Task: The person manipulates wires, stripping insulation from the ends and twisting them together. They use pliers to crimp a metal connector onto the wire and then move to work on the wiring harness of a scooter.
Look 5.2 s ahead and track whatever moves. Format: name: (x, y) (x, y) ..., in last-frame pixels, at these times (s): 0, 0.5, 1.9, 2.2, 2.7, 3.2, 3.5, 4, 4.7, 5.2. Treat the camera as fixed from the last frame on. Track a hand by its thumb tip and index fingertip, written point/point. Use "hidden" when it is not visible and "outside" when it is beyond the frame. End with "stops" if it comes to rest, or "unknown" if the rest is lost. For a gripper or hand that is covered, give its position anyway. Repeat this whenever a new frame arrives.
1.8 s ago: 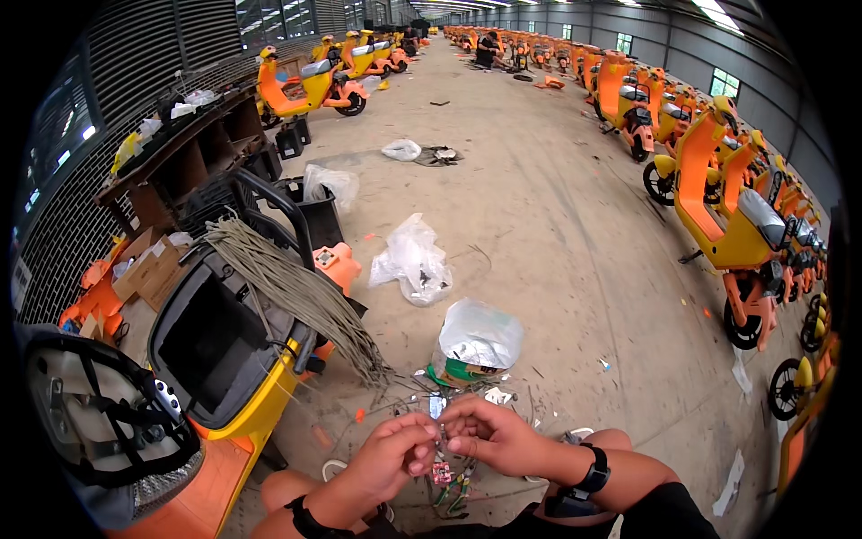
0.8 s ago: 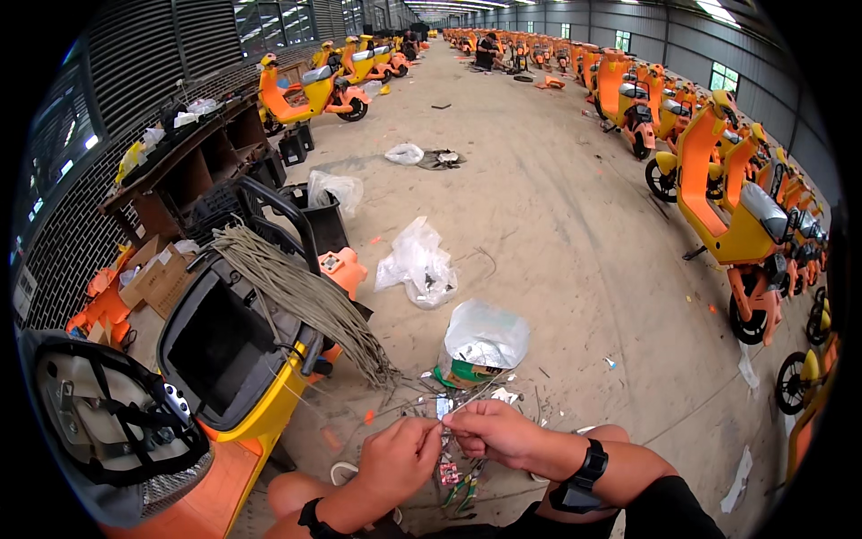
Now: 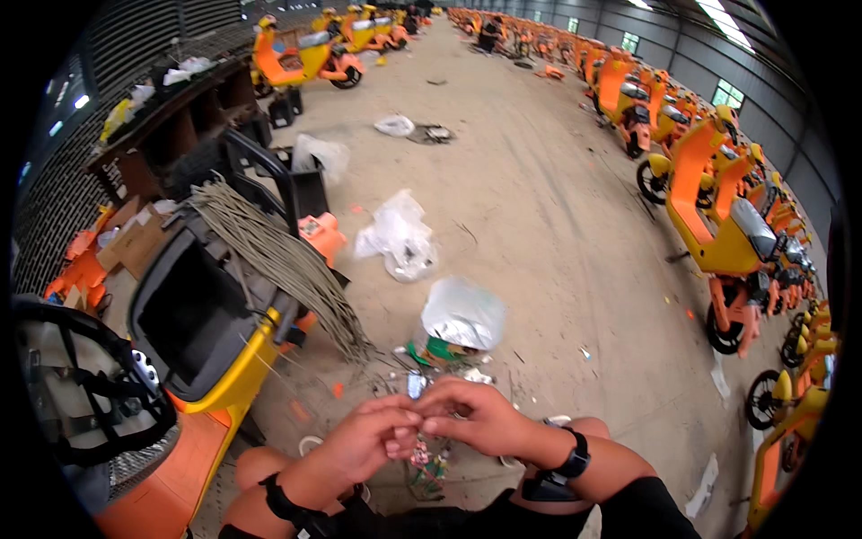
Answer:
thin grey wire: (418, 418) (424, 412) (425, 413) (427, 407) (429, 406) (425, 413) (419, 418) (422, 414) (432, 401) (413, 397)
left hand: (411, 417)/(417, 416) (416, 421)/(418, 422) (426, 418)/(419, 420) (426, 423)/(418, 417) (429, 421)/(424, 411) (412, 412)/(416, 414) (408, 418)/(418, 421) (412, 416)/(419, 420) (426, 413)/(423, 404) (406, 397)/(402, 398)
right hand: (429, 428)/(418, 411) (431, 418)/(434, 417) (431, 412)/(434, 422) (433, 407)/(438, 423) (436, 409)/(434, 417) (432, 419)/(421, 406) (428, 423)/(418, 411) (426, 416)/(424, 410) (434, 398)/(435, 416) (429, 407)/(419, 399)

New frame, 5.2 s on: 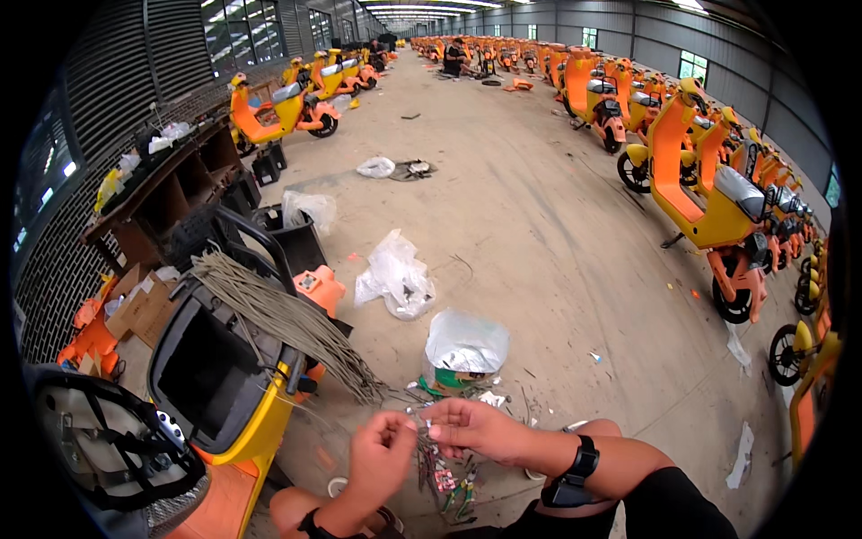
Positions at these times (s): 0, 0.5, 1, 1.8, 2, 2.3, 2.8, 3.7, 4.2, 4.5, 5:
thin grey wire: (422, 426) (431, 444) (432, 439) (440, 436) (436, 435) (441, 451) (437, 435) (441, 451) (441, 430) (437, 433) (438, 449)
left hand: (414, 427)/(411, 428) (421, 448)/(423, 455) (427, 440)/(422, 440) (435, 440)/(433, 434) (426, 435)/(430, 438) (433, 450)/(437, 456) (435, 447)/(427, 438) (434, 450)/(437, 454) (435, 446)/(431, 441) (436, 440)/(432, 440) (433, 449)/(441, 454)
right hand: (436, 433)/(428, 427) (437, 453)/(424, 442) (434, 436)/(440, 445) (446, 442)/(446, 439) (446, 449)/(440, 430) (448, 459)/(444, 446) (442, 434)/(447, 440) (449, 455)/(441, 442) (447, 428)/(452, 440) (443, 434)/(439, 434) (446, 451)/(443, 441)

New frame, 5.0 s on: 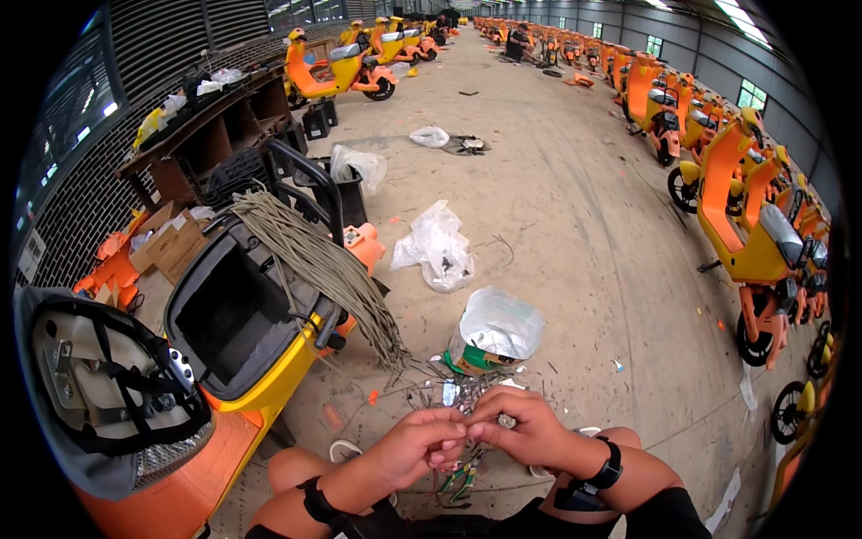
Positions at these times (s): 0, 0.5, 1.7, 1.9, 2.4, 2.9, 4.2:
thin grey wire: (466, 427) (471, 409) (469, 409) (466, 406) (471, 410) (470, 420) (474, 423)
left hand: (461, 426)/(467, 433) (461, 424)/(463, 418) (465, 426)/(461, 417) (461, 417)/(455, 408) (462, 414)/(475, 423) (462, 421)/(473, 429) (465, 425)/(470, 434)
right hand: (474, 431)/(473, 420) (475, 406)/(468, 417) (476, 404)/(475, 424) (479, 399)/(472, 407) (483, 407)/(477, 402) (479, 422)/(475, 413) (481, 430)/(481, 423)

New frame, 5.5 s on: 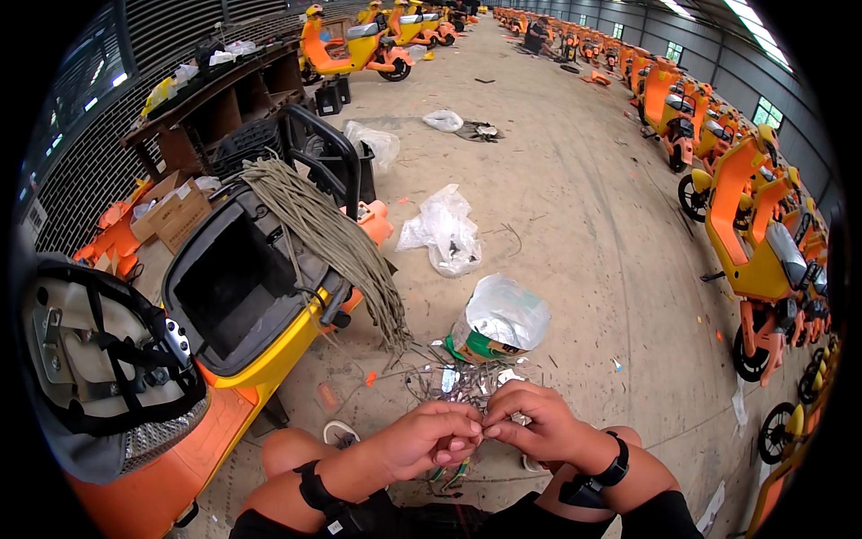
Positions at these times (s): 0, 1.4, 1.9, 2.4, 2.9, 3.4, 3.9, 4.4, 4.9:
thin grey wire: (482, 429) (475, 404) (477, 399) (474, 409) (477, 398) (480, 408) (478, 419) (475, 409) (475, 382)
left hand: (474, 425)/(477, 435) (472, 414)/(466, 414) (467, 400)/(470, 407) (466, 409)/(470, 417) (472, 412)/(468, 410) (480, 416)/(480, 409) (467, 416)/(474, 424) (472, 415)/(470, 418) (469, 398)/(464, 394)
right hand: (488, 434)/(489, 421) (482, 408)/(483, 410) (489, 399)/(483, 385) (482, 414)/(479, 407) (481, 397)/(478, 407) (488, 404)/(485, 398) (487, 426)/(482, 411) (483, 412)/(482, 409) (481, 383)/(479, 392)

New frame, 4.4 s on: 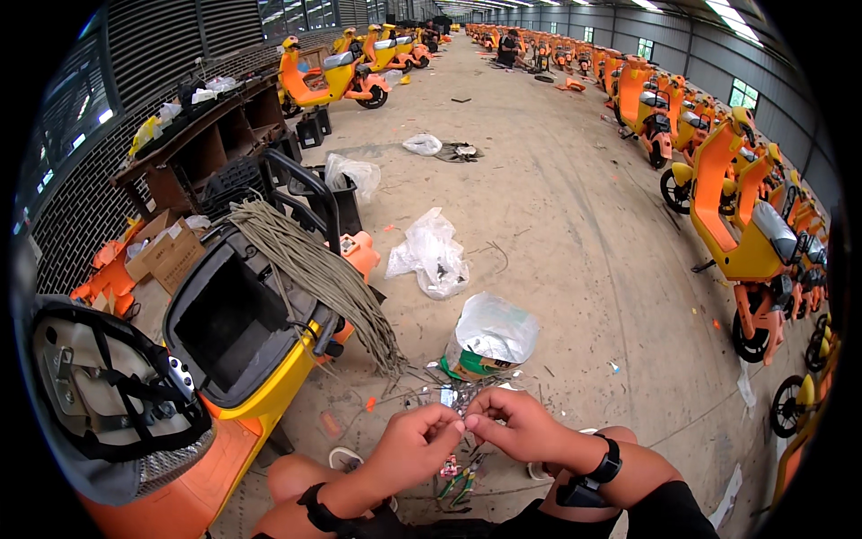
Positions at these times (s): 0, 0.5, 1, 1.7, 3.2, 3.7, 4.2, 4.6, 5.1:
thin grey wire: (463, 423) (462, 398) (473, 393) (469, 403) (471, 427) (467, 429) (474, 427) (456, 427) (437, 400)
left hand: (461, 429)/(459, 431) (457, 413)/(452, 410) (469, 411)/(465, 406) (461, 415)/(469, 419) (467, 429)/(469, 437) (461, 434)/(460, 438) (468, 437)/(456, 421) (454, 433)/(452, 428) (433, 403)/(443, 416)
right hand: (471, 425)/(470, 422) (468, 399)/(468, 407) (481, 394)/(479, 397) (479, 384)/(476, 387) (484, 435)/(484, 425) (477, 433)/(477, 424) (485, 413)/(482, 414) (532, 343)/(521, 347) (540, 333)/(518, 331)

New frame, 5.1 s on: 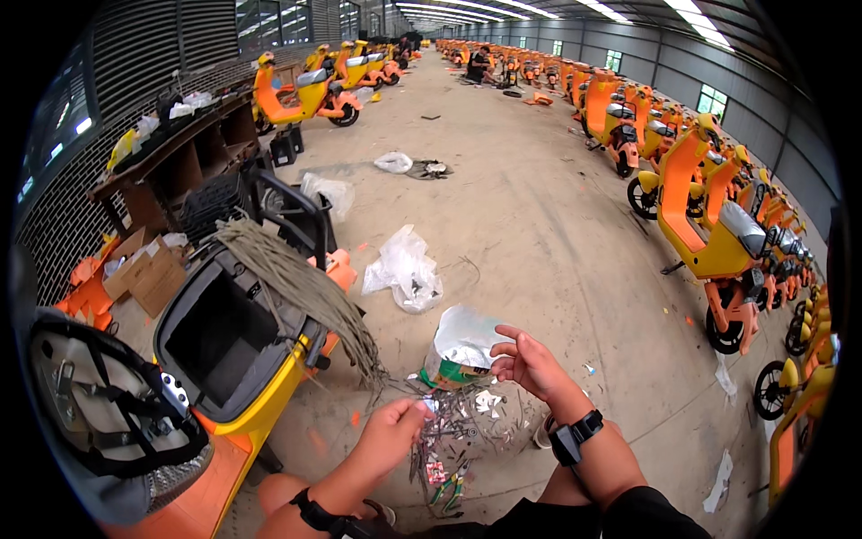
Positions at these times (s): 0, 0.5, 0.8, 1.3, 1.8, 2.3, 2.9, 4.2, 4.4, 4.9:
thin grey wire: (426, 404) (425, 408) (418, 415) (425, 411) (415, 385) (395, 360) (398, 380) (418, 405) stops
green and yellow pliers: (448, 489) (448, 489) (448, 489) (454, 491) (460, 493) (462, 415) (433, 407) (462, 410) stops
left hand: (422, 407)/(433, 419) (428, 412)/(438, 417) (413, 417)/(423, 426) (423, 411)/(434, 421) (416, 393)/(425, 391) (397, 366)/(410, 367) (395, 380)/(408, 387) (419, 407)/(413, 422) (422, 406)/(417, 423) (420, 405)/(422, 420)
right hand: (516, 337)/(495, 337) (441, 470)/(447, 464) (440, 479)/(454, 470) (438, 494)/(448, 497) (458, 473)/(461, 478) (482, 419)/(490, 420) (465, 429)/(443, 419) (461, 466)/(456, 456) (460, 462)/(457, 453) (459, 453)/(454, 447)

